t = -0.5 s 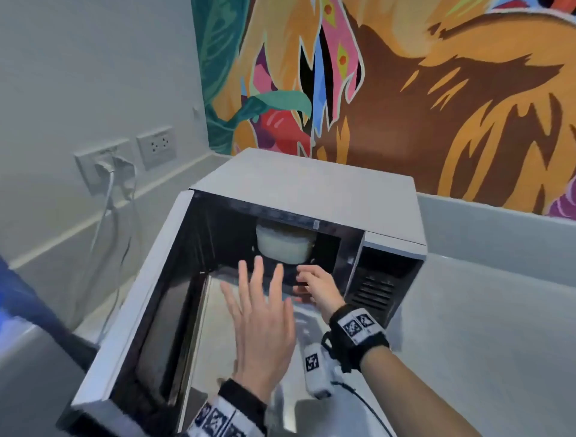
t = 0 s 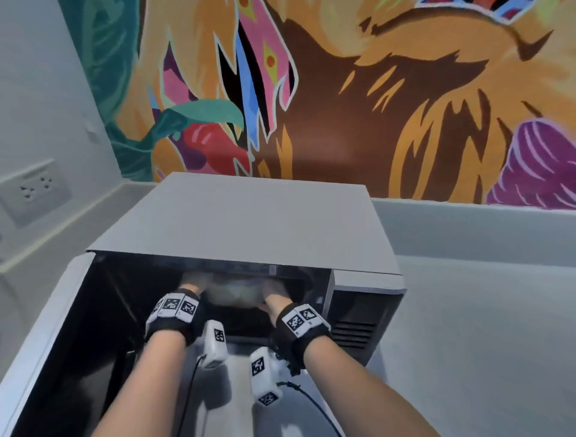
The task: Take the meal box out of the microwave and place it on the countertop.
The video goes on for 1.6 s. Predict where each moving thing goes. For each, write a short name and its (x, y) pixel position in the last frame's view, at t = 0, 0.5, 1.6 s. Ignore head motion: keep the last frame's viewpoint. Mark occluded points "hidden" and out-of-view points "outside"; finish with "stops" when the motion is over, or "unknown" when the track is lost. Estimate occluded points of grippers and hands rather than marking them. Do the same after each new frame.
translucent lidded meal box: (237, 313) (238, 310) (514, 356)

